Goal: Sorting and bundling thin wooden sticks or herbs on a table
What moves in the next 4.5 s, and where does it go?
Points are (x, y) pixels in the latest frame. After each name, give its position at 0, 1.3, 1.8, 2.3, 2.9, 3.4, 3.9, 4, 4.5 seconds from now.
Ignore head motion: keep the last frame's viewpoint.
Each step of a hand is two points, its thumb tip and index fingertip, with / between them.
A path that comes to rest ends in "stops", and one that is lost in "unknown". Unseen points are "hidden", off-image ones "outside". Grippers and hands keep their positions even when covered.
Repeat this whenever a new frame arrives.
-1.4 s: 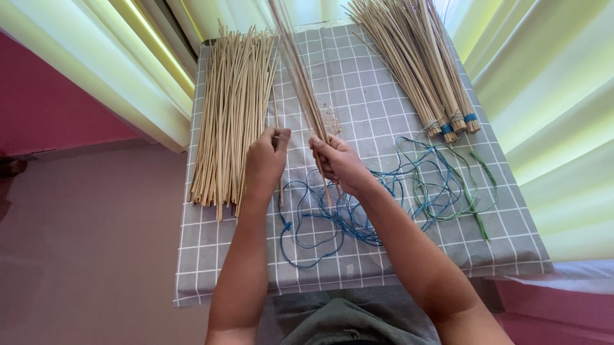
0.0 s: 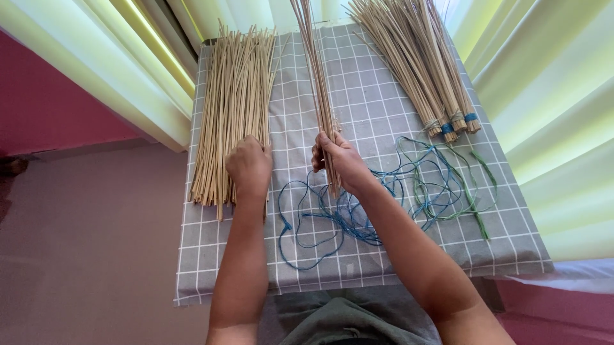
untied bunch of thin wooden sticks: (319, 88) (313, 91) (318, 90) (306, 93) (323, 91) (319, 93) (328, 92) (333, 91) (335, 91)
thin wooden stick: hidden hidden (261, 113) (282, 96) hidden hidden hidden hidden hidden
thin wooden stick: hidden hidden hidden hidden (273, 109) (307, 110) (318, 101) (322, 96) (310, 94)
left hand: (269, 149)/(260, 154) (271, 147)/(261, 151) (260, 123)/(258, 126) (286, 124)/(291, 133) (277, 140)/(274, 146) (307, 131)/(309, 133) (316, 168)/(316, 181) (319, 167)/(318, 183) (273, 150)/(260, 149)

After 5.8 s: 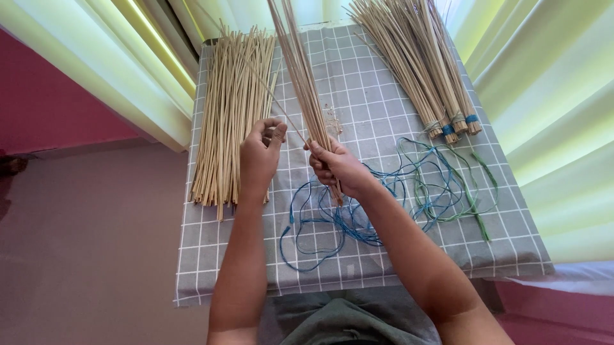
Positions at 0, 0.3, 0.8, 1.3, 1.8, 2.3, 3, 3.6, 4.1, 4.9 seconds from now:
untied bunch of thin wooden sticks: (307, 94) (317, 94) (325, 93) (316, 94) (317, 94) (322, 92) (312, 90) (316, 90) (317, 90) (322, 89)
thin wooden stick: (270, 94) (288, 91) (300, 88) (296, 89) hidden hidden hidden hidden hidden hidden
thin wooden stick: hidden hidden (262, 93) (287, 89) (295, 90) hidden hidden hidden hidden hidden
thin wooden stick: hidden hidden hidden hidden hidden hidden hidden (258, 90) (267, 85) (295, 87)
left hand: (284, 124)/(280, 124) (274, 152)/(261, 150) (262, 135)/(259, 137) (297, 128)/(295, 132) (265, 146)/(256, 148) (261, 127)/(257, 127) (274, 144)/(264, 142) (261, 132)/(258, 129) (294, 129)/(292, 124) (259, 148)/(258, 143)
right hand: (312, 140)/(313, 144) (320, 133)/(314, 139) (321, 131)/(315, 136) (315, 138)/(315, 141) (321, 134)/(314, 140) (321, 132)/(313, 138) (317, 137)/(312, 143) (319, 133)/(312, 138) (314, 137)/(311, 144) (323, 129)/(314, 138)

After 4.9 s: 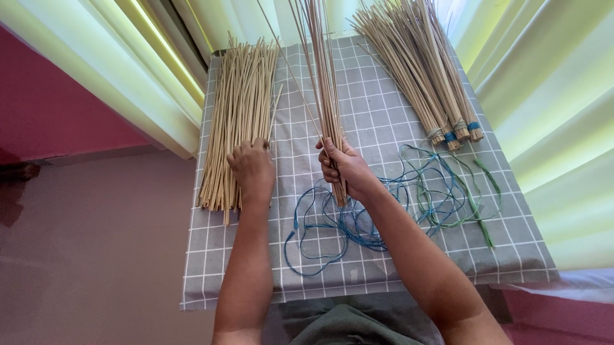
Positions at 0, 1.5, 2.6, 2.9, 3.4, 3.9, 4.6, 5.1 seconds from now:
untied bunch of thin wooden sticks: (327, 98) (325, 100) (311, 99) (326, 99) (339, 96) (338, 94) (343, 93) (325, 95)
thin wooden stick: hidden hidden hidden (304, 102) (317, 95) (315, 91) (325, 93) hidden
thin wooden stick: hidden hidden hidden hidden hidden hidden (259, 38) (305, 69)
left hand: (266, 154)/(265, 150) (290, 132)/(289, 131) (305, 137)/(302, 136) (286, 138)/(283, 142) (270, 107)/(268, 105) (277, 92)/(277, 100) (254, 31)/(255, 32) (304, 51)/(302, 54)
right hand: (328, 136)/(320, 144) (325, 139)/(319, 148) (314, 146)/(316, 156) (323, 139)/(319, 149) (332, 134)/(327, 144) (331, 134)/(325, 144) (331, 137)/(325, 144) (320, 146)/(316, 153)

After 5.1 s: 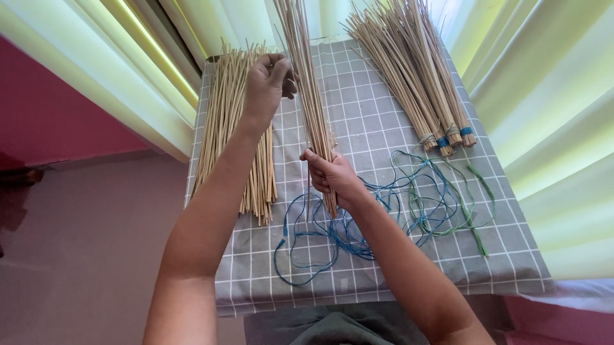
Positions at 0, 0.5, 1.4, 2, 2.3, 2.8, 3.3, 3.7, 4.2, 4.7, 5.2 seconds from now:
untied bunch of thin wooden sticks: (311, 103) (321, 106) (322, 107) (311, 108) (319, 108) (322, 110) (325, 111) (333, 105) (312, 112) (263, 92) (272, 85)
thin wooden stick: (292, 77) (299, 99) (301, 101) hidden hidden hidden hidden hidden hidden hidden hidden
thin wooden stick: hidden hidden hidden hidden hidden hidden (243, 116) (304, 103) (291, 106) hidden hidden
left hand: (289, 60)/(288, 62) (239, 145)/(226, 152) (246, 131)/(244, 136) (283, 133)/(286, 141) (252, 160)/(242, 163) (244, 163)/(237, 165) (246, 132)/(247, 132) (309, 134)/(309, 131) (302, 136)/(304, 129) (285, 70)/(281, 112) (301, 82)/(294, 115)
right hand: (306, 154)/(303, 161) (314, 144)/(310, 156) (315, 144)/(309, 154) (307, 152)/(305, 160) (308, 148)/(306, 160) (312, 146)/(308, 156) (314, 145)/(310, 154) (316, 142)/(313, 151) (304, 150)/(310, 164) (331, 141)/(308, 145) (334, 136)/(324, 143)

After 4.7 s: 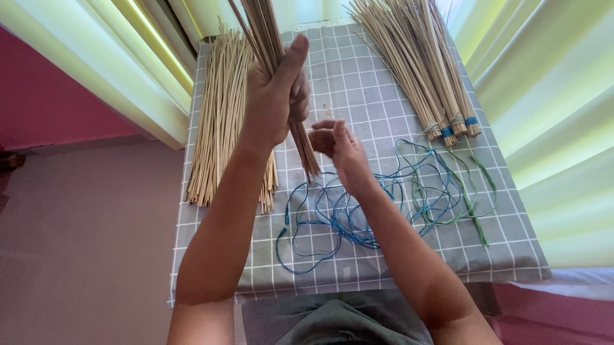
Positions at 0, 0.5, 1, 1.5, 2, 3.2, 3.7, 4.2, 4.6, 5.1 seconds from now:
untied bunch of thin wooden sticks: (277, 69) (282, 64) (281, 66) (289, 66) (288, 68) (331, 86) (330, 85) (335, 84) (336, 84) (348, 85)
thin wooden stick: hidden hidden hidden hidden hidden hidden hidden hidden (250, 112) (323, 118)
left hand: (302, 45)/(295, 92) (313, 61)/(304, 97) (315, 80)/(307, 112) (323, 92)/(312, 114) (313, 73)/(313, 113) (263, 144)/(256, 150) (268, 125)/(268, 133) (263, 139)/(256, 143) (252, 122)/(247, 133) (311, 146)/(311, 154)
right hand: (340, 126)/(314, 130) (341, 121)/(330, 128) (315, 139)/(313, 130) (305, 157)/(309, 134) (302, 159)/(300, 152) (314, 134)/(311, 157) (314, 135)/(310, 157) (315, 135)/(313, 154) (316, 135)/(311, 149) (318, 132)/(314, 134)

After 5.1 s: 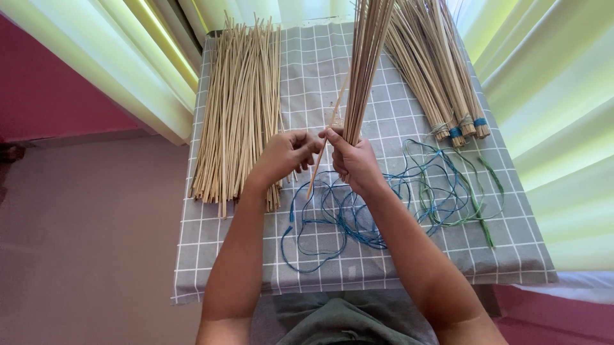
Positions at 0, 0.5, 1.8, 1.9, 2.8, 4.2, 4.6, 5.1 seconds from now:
thin wooden stick: hidden hidden hidden hidden (276, 105) (334, 102) (329, 98) hidden
left hand: (319, 145)/(319, 153) (273, 143)/(266, 148) (279, 144)/(278, 143) (283, 144)/(281, 143) (276, 130)/(273, 135) (278, 140)/(266, 145) (268, 141)/(264, 145) (308, 131)/(311, 134)

